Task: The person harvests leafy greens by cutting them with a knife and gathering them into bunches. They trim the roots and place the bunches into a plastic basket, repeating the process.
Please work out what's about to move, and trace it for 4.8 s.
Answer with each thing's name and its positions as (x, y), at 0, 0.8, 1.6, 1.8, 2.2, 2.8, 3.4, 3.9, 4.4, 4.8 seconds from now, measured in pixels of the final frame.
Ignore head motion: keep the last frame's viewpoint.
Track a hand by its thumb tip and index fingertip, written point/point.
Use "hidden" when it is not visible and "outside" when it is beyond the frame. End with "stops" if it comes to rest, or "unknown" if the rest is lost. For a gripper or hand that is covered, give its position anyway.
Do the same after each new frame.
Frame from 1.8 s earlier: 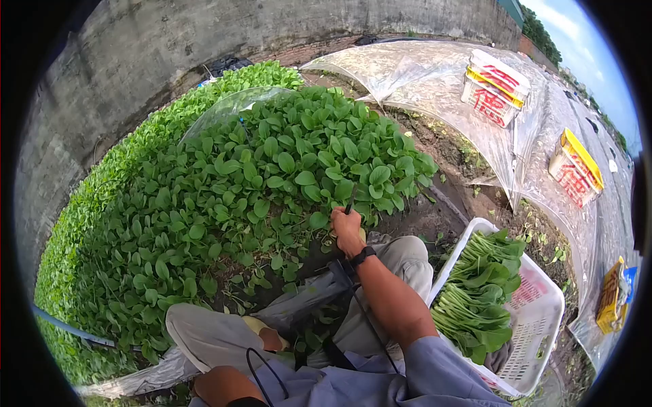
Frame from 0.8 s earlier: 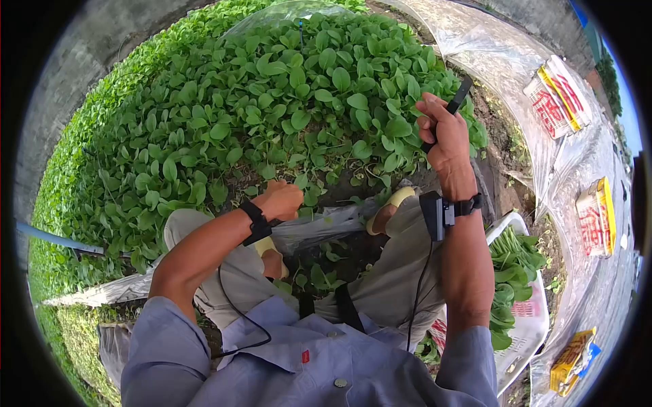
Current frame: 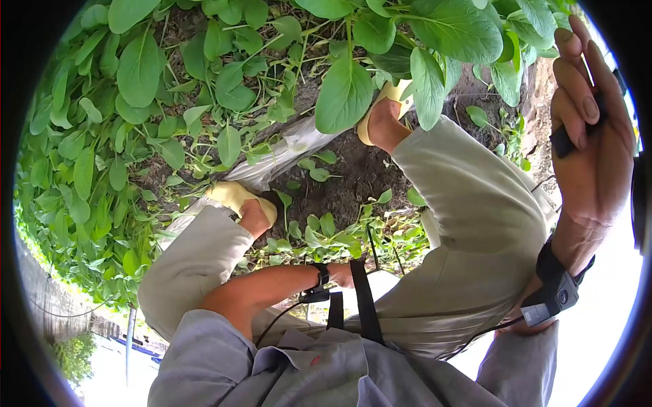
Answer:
black-handled knife: (601, 102) (571, 106) (617, 185) (615, 269) (582, 325) (515, 375) outside (317, 403) (320, 388) (362, 401)
small teal stool: hidden (290, 311) (238, 208) (231, 191) (262, 180) stops
metal wire-cage fan: hidden (274, 334) (274, 334) (274, 334) (274, 334) (274, 334) (274, 334) (269, 328) (305, 356) (358, 359)
left hand: (356, 279)/(352, 281) (323, 320)/(323, 315) (285, 241)/(284, 238) (290, 217)/(294, 219) (323, 181)/(320, 165) (487, 272)/(493, 240) (442, 242)/(445, 221) (427, 226)/(429, 202) (435, 263)/(434, 244) (415, 246)/(421, 216)
right hand: (597, 72)/(558, 22) (561, 84)/(549, 74) (630, 172)/(625, 146) (617, 248)/(623, 216) (596, 321)/(604, 299) (528, 375)/(539, 365) (312, 404)/(308, 401) (255, 352)/(250, 348) (318, 380)/(314, 378) (365, 392)/(359, 389)

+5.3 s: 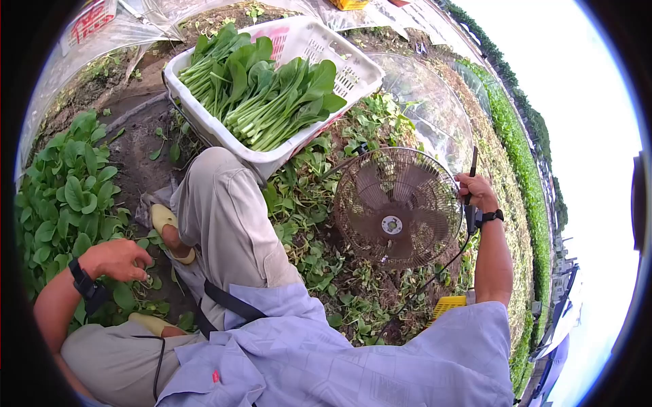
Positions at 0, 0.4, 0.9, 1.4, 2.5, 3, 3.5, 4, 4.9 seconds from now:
black-handled knife: (473, 172) (475, 176) (300, 170) (142, 180) (107, 203) (103, 207) (104, 207) (107, 218) (100, 216)
left hand: (142, 279)/(146, 265) (148, 276)/(152, 260) (152, 290)/(159, 277) (137, 282)/(133, 277) (83, 205)/(81, 202) (90, 206)/(89, 205) (90, 207)/(91, 207) (91, 208)/(91, 207) (85, 226)/(81, 220)

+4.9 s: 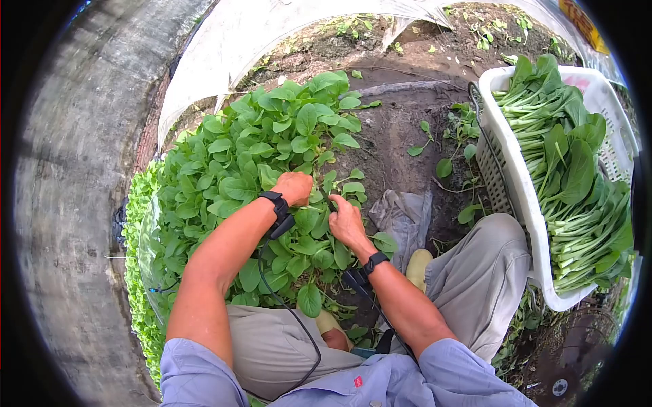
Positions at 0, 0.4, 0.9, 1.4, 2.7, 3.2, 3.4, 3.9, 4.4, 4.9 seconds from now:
black-handled knife: (330, 202) (326, 202) (334, 219) (332, 177) (390, 210) (337, 241) (384, 205) (342, 253) (326, 256) (339, 234)
bunch of leafy greens: (290, 175) (292, 190) (295, 199) (272, 190) (315, 251) (292, 226) (289, 224) (299, 233) (296, 238) (289, 237)
left hand: (304, 199)/(301, 189) (306, 207)/(303, 196) (316, 223)/(314, 209) (299, 214)/(281, 198) (326, 268)/(330, 263) (303, 235)/(301, 227) (303, 232)/(302, 222) (313, 255)/(319, 244) (309, 253)/(306, 244) (308, 245)/(307, 234)
right hand: (336, 215)/(332, 197) (334, 213)/(327, 198) (342, 229)/(332, 215) (317, 194)/(320, 189) (386, 220)/(384, 207) (347, 250)/(343, 237) (373, 219)/(380, 207) (342, 261)/(339, 258) (322, 265)/(324, 254) (318, 240)/(321, 239)

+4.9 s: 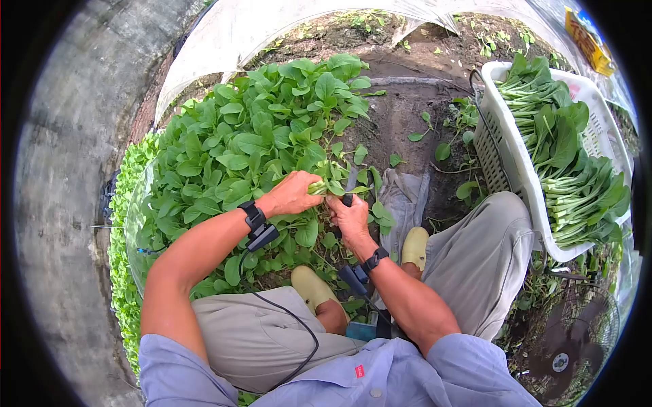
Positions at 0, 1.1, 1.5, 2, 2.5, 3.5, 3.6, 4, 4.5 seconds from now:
black-handled knife: (348, 193) (353, 230) (321, 217) (343, 196) (376, 158) (346, 160) (348, 161) (345, 163) hidden
bunch of leafy greens: (301, 190) (292, 207) (275, 217) (266, 211) (250, 196) (291, 200) (291, 199) (295, 200) (297, 204)
left hand: (320, 199)/(318, 190) (313, 220)/(311, 214) (288, 225)/(289, 221) (286, 211)/(283, 199) (270, 172)/(270, 170) (311, 184)/(322, 158) (309, 181)/(321, 158) (314, 186)/(314, 170) (318, 216)/(321, 207)
right hand: (328, 197)/(330, 197) (348, 228)/(338, 219) (326, 225)/(321, 215) (331, 222)/(326, 203) (342, 164)/(339, 162) (318, 175)/(315, 178) (319, 172)/(315, 174) (317, 171)/(311, 174) (337, 211)/(334, 209)

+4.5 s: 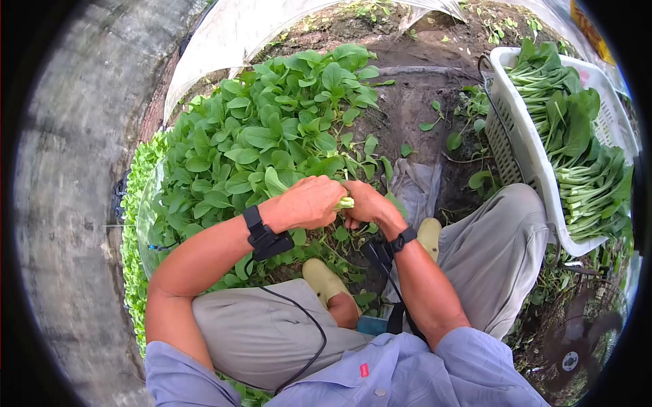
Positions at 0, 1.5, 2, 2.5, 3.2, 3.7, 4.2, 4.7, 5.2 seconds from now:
black-handled knife: hidden (351, 158) (340, 145) (337, 143) (334, 142) (338, 174) (333, 177) (341, 156) (327, 150)
bunch of leafy greens: (306, 196) (291, 111) (312, 127) (306, 126) (301, 113) (297, 148) (293, 170) (282, 166) (269, 177)
left hand: (327, 208)/(331, 199) (329, 129)/(325, 117) (327, 134)/(325, 132) (321, 135)/(320, 131) (322, 123)/(323, 117) (321, 158)/(320, 151) (307, 176)/(308, 174) (301, 166)/(300, 160) (289, 173)/(286, 165)
right hand: (348, 202)/(344, 200) (351, 169)/(351, 152) (343, 154)/(341, 140) (338, 153)/(339, 139) (342, 151)/(338, 139) (344, 182)/(339, 175) (338, 184)/(334, 175) (332, 172)/(331, 163) (305, 167)/(307, 164)

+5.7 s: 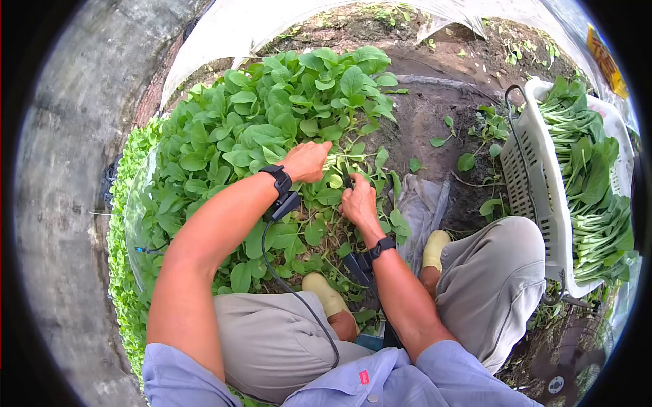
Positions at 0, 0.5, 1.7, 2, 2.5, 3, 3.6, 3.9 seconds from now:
black-handled knife: (347, 179) (347, 170) (343, 162) (326, 188) (328, 182) (339, 140) (320, 166) (318, 170)
bunch of leafy greens: (304, 163) (290, 157) (277, 153) (278, 175) (273, 177) (269, 166) (276, 157) (265, 159)
left hand: (314, 166)/(323, 154) (307, 163)/(308, 157) (299, 165)/(303, 158) (288, 186)/(291, 179) (289, 187)/(294, 178) (290, 163)/(300, 150) (290, 162)/(293, 149) (274, 164)/(276, 160)
right hand: (348, 190)/(350, 178) (339, 183)/(343, 172) (338, 173)/(337, 169) (331, 197)/(328, 182) (325, 193)/(324, 182) (321, 157)/(321, 155) (325, 175)/(323, 160) (323, 175)/(320, 162)

